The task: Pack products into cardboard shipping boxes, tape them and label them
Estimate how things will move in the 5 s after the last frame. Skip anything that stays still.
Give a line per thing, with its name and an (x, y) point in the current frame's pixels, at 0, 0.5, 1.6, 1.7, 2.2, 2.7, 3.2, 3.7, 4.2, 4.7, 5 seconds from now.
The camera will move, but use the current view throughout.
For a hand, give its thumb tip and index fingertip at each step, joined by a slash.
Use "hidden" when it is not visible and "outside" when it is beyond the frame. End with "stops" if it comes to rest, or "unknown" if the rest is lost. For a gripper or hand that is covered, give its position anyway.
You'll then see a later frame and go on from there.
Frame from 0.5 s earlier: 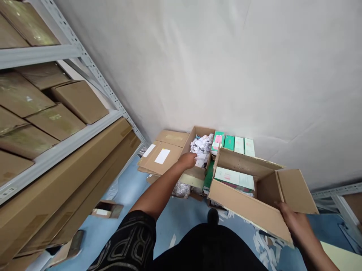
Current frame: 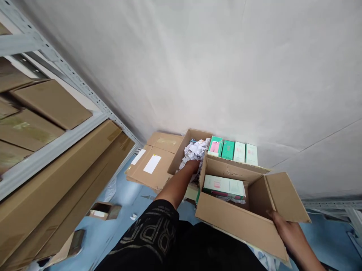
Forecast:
small cardboard shipping box: (240, 202) (234, 200) outside outside outside outside outside outside outside outside outside
wad of crumpled packing paper: (190, 161) (189, 157) (266, 218) (280, 229) outside outside outside outside outside outside hidden
right hand: (269, 209)/(268, 204) (261, 214)/(262, 210) outside outside outside outside outside outside outside outside outside

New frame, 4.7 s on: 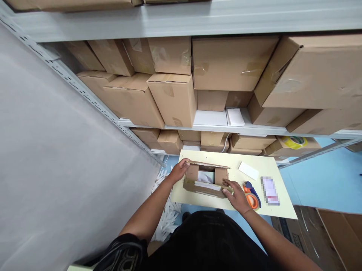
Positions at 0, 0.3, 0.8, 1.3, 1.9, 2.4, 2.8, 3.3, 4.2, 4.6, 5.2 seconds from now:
orange and blue tape dispenser: (252, 196) (252, 196) (252, 196) (247, 192) (246, 194) (254, 186) (212, 169) (201, 171) (203, 175) (202, 175) (199, 176)
left hand: (190, 164)/(190, 162) (189, 162)/(190, 165) (190, 172)/(190, 169) (192, 174)/(196, 170) (199, 176)/(199, 169) (197, 192)/(197, 174) (195, 182)/(196, 177) (192, 165)/(192, 170) (179, 172)/(181, 176) (184, 174)/(182, 168) (193, 184)/(190, 168)
right hand: (224, 189)/(224, 181) (221, 182)/(227, 176) (225, 185)/(232, 175) (249, 196)/(253, 194) (250, 194)/(252, 195) (256, 190)/(256, 187) (214, 174)/(213, 160) (208, 177)/(204, 163) (210, 182)/(205, 167) (209, 182)/(205, 167) (208, 183)/(203, 169)

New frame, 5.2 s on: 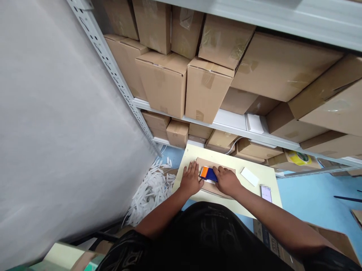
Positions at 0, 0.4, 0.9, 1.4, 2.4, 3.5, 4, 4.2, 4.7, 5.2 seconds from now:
orange and blue tape dispenser: (208, 174) (212, 174) (235, 179) (267, 191) (245, 200) (249, 191) (249, 191) (245, 189) (241, 192) (260, 205)
left hand: (201, 180)/(199, 164) (204, 180)/(202, 164) (204, 180)/(203, 164) (204, 179)/(203, 164) (204, 179)/(202, 163) (196, 186)/(194, 179) (200, 179)/(197, 174) (195, 177)/(193, 173) (199, 182)/(200, 180) (251, 189)/(243, 200)
right hand: (217, 182)/(214, 168) (219, 181)/(215, 166) (242, 186)/(236, 170) (275, 198)/(265, 182) (241, 196)/(241, 197) (227, 196)/(225, 189) (230, 178)/(227, 180) (239, 188)/(239, 187) (243, 195)/(243, 197) (260, 213)/(264, 203)

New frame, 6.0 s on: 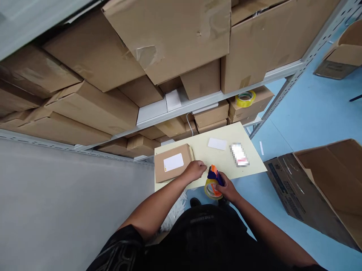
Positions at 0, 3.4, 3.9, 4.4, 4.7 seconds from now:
orange and blue tape dispenser: (214, 183) hidden (199, 165) (198, 174) (198, 179)
left hand: (206, 168)/(205, 172) (190, 181)/(181, 166) (188, 182)/(185, 164) (194, 173)/(187, 159) (193, 183)/(188, 167)

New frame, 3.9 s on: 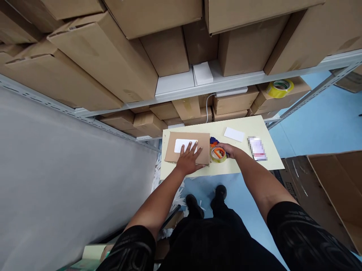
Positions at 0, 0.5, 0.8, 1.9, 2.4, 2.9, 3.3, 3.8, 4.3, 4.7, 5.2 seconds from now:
small cardboard shipping box: (188, 148) (191, 147) (193, 150) (190, 145) (181, 145) (182, 145) (182, 145) (182, 146) (182, 146) (182, 148) (186, 151)
orange and blue tape dispenser: (217, 151) (216, 161) (215, 166) hidden (209, 150) (201, 192) (193, 178) (225, 168) (228, 162) (229, 158) (229, 158)
left hand: (203, 167)/(201, 148) (210, 159)/(204, 143) (209, 168)/(204, 151) (211, 164)/(202, 145) (196, 163)/(196, 147) (199, 160)/(197, 144) (199, 160)/(197, 145) (163, 156)/(163, 152) (158, 167)/(158, 165) (155, 157)/(162, 157) (160, 162)/(170, 161)

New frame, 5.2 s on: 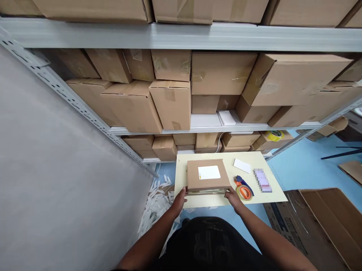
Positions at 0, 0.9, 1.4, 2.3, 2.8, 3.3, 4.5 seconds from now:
left hand: (184, 186)/(189, 187) (181, 180)/(183, 178) (188, 173)/(189, 171) (245, 170)/(244, 168) (239, 161)/(234, 161) (236, 162)/(232, 162) (261, 168)/(260, 168)
right hand: (226, 195)/(223, 189) (232, 187)/(232, 185) (231, 193)/(230, 193) (259, 180)/(254, 181) (262, 185)/(257, 185) (261, 182)/(256, 183) (262, 164)/(262, 167)

